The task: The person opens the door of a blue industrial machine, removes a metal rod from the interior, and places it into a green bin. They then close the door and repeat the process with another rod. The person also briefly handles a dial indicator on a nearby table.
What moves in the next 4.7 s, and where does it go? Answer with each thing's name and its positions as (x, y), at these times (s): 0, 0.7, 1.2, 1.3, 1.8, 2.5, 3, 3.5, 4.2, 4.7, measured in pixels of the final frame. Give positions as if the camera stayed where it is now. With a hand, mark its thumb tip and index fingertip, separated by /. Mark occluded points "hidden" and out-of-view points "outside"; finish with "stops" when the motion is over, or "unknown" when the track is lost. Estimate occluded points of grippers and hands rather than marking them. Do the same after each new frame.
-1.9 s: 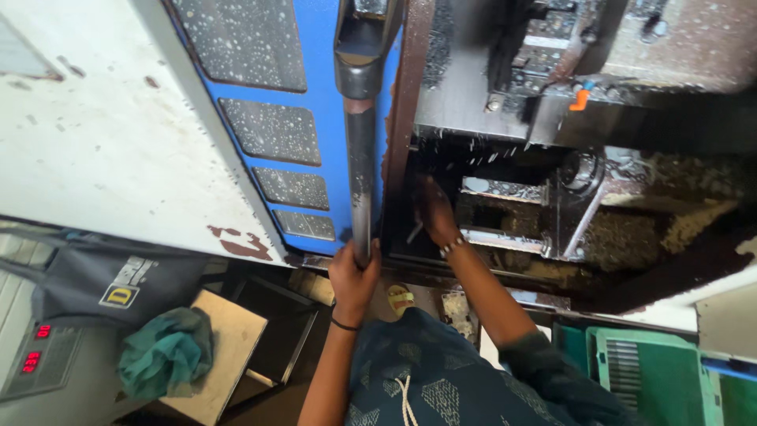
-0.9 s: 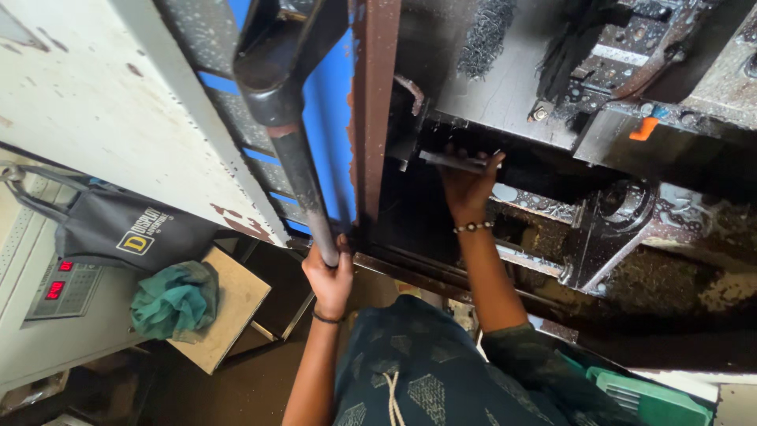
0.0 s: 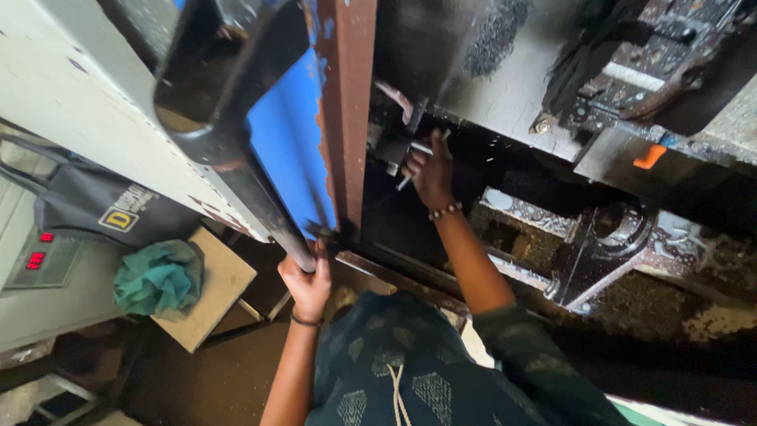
bright blue sliding machine door with windows: (272, 136) (230, 181) (216, 213) (219, 197) (259, 143) (348, 132) (378, 153) (378, 153) hidden hidden
short steel rod: (421, 148) (398, 148) (385, 153) (392, 151) hidden hidden hidden hidden hidden hidden
shiny machined steel rod: (409, 176) (395, 164) (383, 176) (389, 173) (500, 222) outside (661, 319) (284, 366) outside outside
left hand: (321, 243)/(319, 255) (307, 269)/(307, 283) (308, 288)/(307, 296) (307, 278)/(307, 286) (334, 204)/(325, 207) (462, 226)/(412, 177) (514, 310)/(519, 271) (307, 383)/(304, 358) outside outside
right hand: (436, 135)/(424, 147) (367, 173)/(415, 148) (358, 185)/(403, 153) (362, 178)/(407, 152) (504, 211)/(501, 190) outside (664, 314)/(654, 288) (277, 374)/(269, 367) outside outside

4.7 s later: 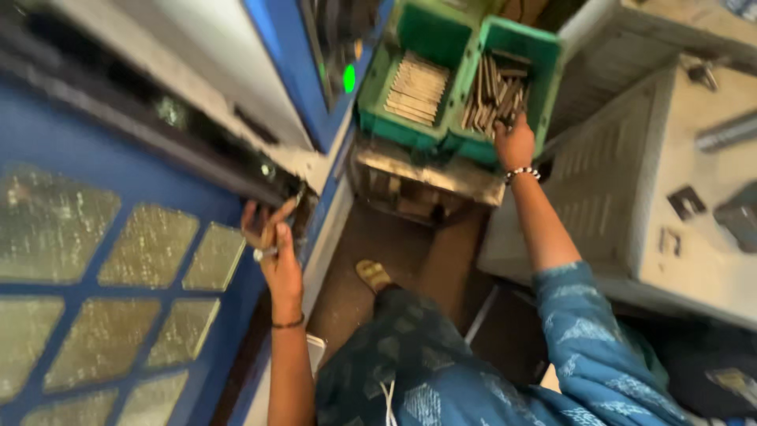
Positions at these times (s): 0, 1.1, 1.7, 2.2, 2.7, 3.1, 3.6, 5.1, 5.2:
dark blue sliding machine door with yellowed windows: (106, 284) outside outside outside outside outside outside outside outside
shiny machined steel rod: (265, 253) (283, 302) outside outside outside outside outside outside outside
dull steel rod blank: hidden (445, 265) (236, 391) (177, 415) outside (75, 397) outside outside outside
left hand: (282, 222)/(290, 206) (292, 291)/(308, 278) outside outside outside outside outside outside outside
right hand: (495, 121)/(513, 111) (443, 252)/(437, 237) (249, 382)/(230, 366) (171, 392)/(163, 385) outside (106, 323)/(77, 349) (46, 364)/(49, 392) outside outside

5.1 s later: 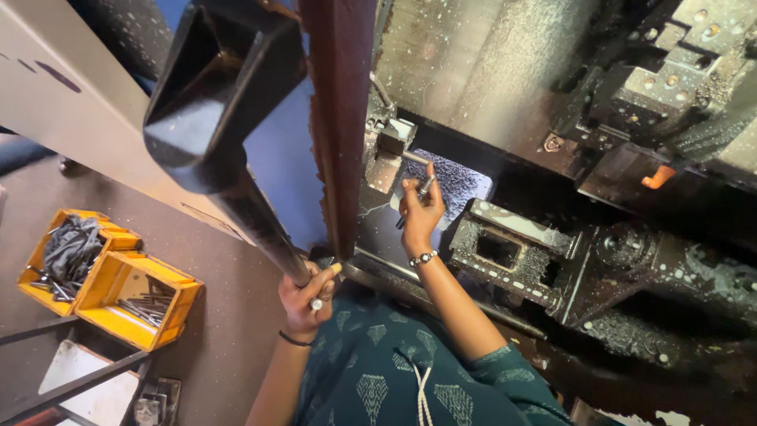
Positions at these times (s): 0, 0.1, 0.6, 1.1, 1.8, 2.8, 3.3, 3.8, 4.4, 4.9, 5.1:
dark blue sliding machine door with yellowed windows: (260, 148) (265, 144) (264, 132) (425, 115) (460, 94) (604, 71) (655, 144) (696, 152) stops
shiny machined steel rod: (317, 304) (317, 306) (314, 305) (412, 266) (448, 172) (596, 180) (626, 190) (609, 329) (632, 364) (667, 418) outside
dull steel rod blank: (415, 157) (416, 157) (416, 152) (501, 184) hidden hidden hidden hidden hidden hidden hidden
steel rod with turned end: (414, 202) (414, 202) (423, 200) (562, 258) outside outside (667, 388) (706, 394) outside outside outside
left hand: (333, 279)/(334, 266) (333, 278)/(334, 267) (333, 276)/(333, 265) (423, 253)/(426, 244) (465, 172)/(466, 182) (615, 177)/(603, 178) (654, 180)/(640, 159) (634, 322)/(630, 324) (666, 375)/(645, 382) outside outside
right hand: (406, 183)/(432, 162) (405, 183)/(431, 162) (415, 182)/(432, 160) (545, 295)/(527, 296) outside outside (618, 393)/(622, 399) (635, 385)/(641, 389) (664, 380)/(670, 386) outside outside

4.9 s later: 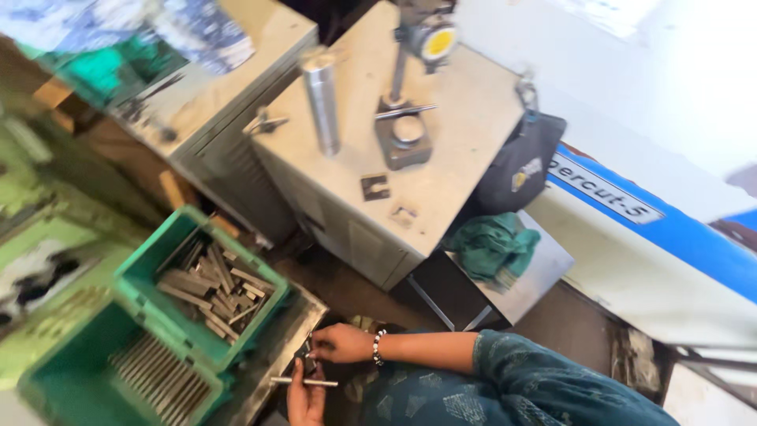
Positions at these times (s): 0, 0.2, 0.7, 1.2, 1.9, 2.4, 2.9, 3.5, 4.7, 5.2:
shiny machined steel rod: (304, 381) (307, 371) (308, 357) (302, 344) (300, 350) (297, 354) (297, 361) (298, 375) (265, 393) (350, 359)
steel rod with turned end: (309, 353) (312, 350) (318, 330) (313, 314) (311, 326) (305, 328) (304, 339) (318, 318) (310, 363) (387, 360)
small flat metal snap gauge: (303, 353) (307, 343) (314, 329) (302, 314) (310, 335) (301, 337) (303, 345) (298, 359) (262, 371) (319, 349)
left hand: (294, 354)/(303, 349) (298, 344)/(306, 340) (303, 323)/(314, 321) (298, 315)/(311, 310) (296, 323)/(303, 323) (289, 329)/(298, 323) (292, 337)/(297, 336) (283, 360)/(289, 355) (254, 390)/(257, 372) (303, 351)/(307, 344)
right hand: (312, 357)/(318, 350) (320, 350)/(323, 344) (326, 331)/(324, 328) (318, 325)/(319, 324) (320, 330)/(323, 329) (312, 333)/(314, 329) (311, 336)/(311, 334) (309, 325)/(302, 321) (285, 379)/(274, 363) (368, 381)/(357, 371)

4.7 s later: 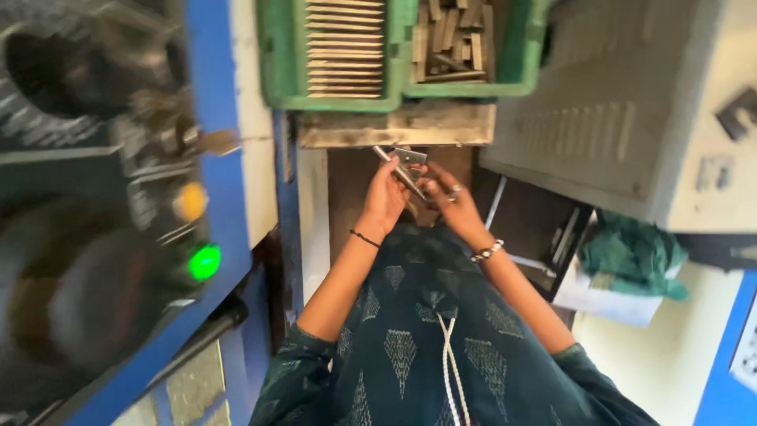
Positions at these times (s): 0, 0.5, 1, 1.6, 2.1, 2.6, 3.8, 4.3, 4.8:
shiny machined steel rod: (400, 173) (480, 224) (551, 270) (587, 218) (666, 305) (708, 271) outside outside (698, 250)
steel rod with turned end: (453, 193) (502, 256) (545, 286) (543, 224) (534, 200) (541, 185) (515, 171) (505, 165) (507, 147)
small flat metal snap gauge: (410, 156) (440, 189) (420, 151) hidden hidden hidden hidden hidden hidden
left hand: (395, 162)/(404, 153) (432, 177)/(435, 175) (439, 124)/(433, 105) (500, 235)/(519, 221) (544, 216)/(523, 218) (557, 198)/(541, 210) (532, 182)/(519, 197) (520, 177)/(505, 193) (519, 165)/(508, 177)
right hand: (428, 182)/(427, 162) (477, 252)/(473, 236) (538, 263)/(540, 260) (559, 208)/(571, 212) (650, 297)/(644, 297) (679, 259)/(688, 250) outside outside (688, 241)/(696, 240)

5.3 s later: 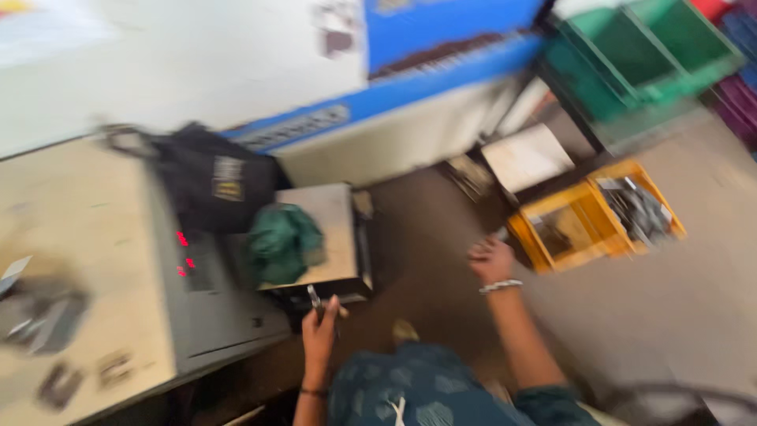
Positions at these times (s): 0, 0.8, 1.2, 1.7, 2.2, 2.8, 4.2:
bright blue sliding machine door with windows: (450, 30) (450, 30) (450, 30) (450, 30) (450, 30) (450, 30) outside
shiny machined steel rod: (494, 240) (696, 213) (699, 114) (699, 43) (614, 77) hidden hidden
steel rod with turned end: (316, 302) (540, 202) (596, 124) (575, 85) (579, 82) (604, 60) (528, 8)
left hand: (333, 304)/(341, 317) (555, 208)/(551, 224) (609, 133)/(602, 150) (589, 85)/(588, 97) (590, 80)/(590, 90) (608, 56)/(606, 60) outside
right hand: (503, 227)/(494, 232) (695, 208)/(672, 206) (698, 118)/(679, 132) (708, 33)/(695, 37) (637, 60)/(617, 77) (646, 58)/(639, 56) outside/(543, 7)

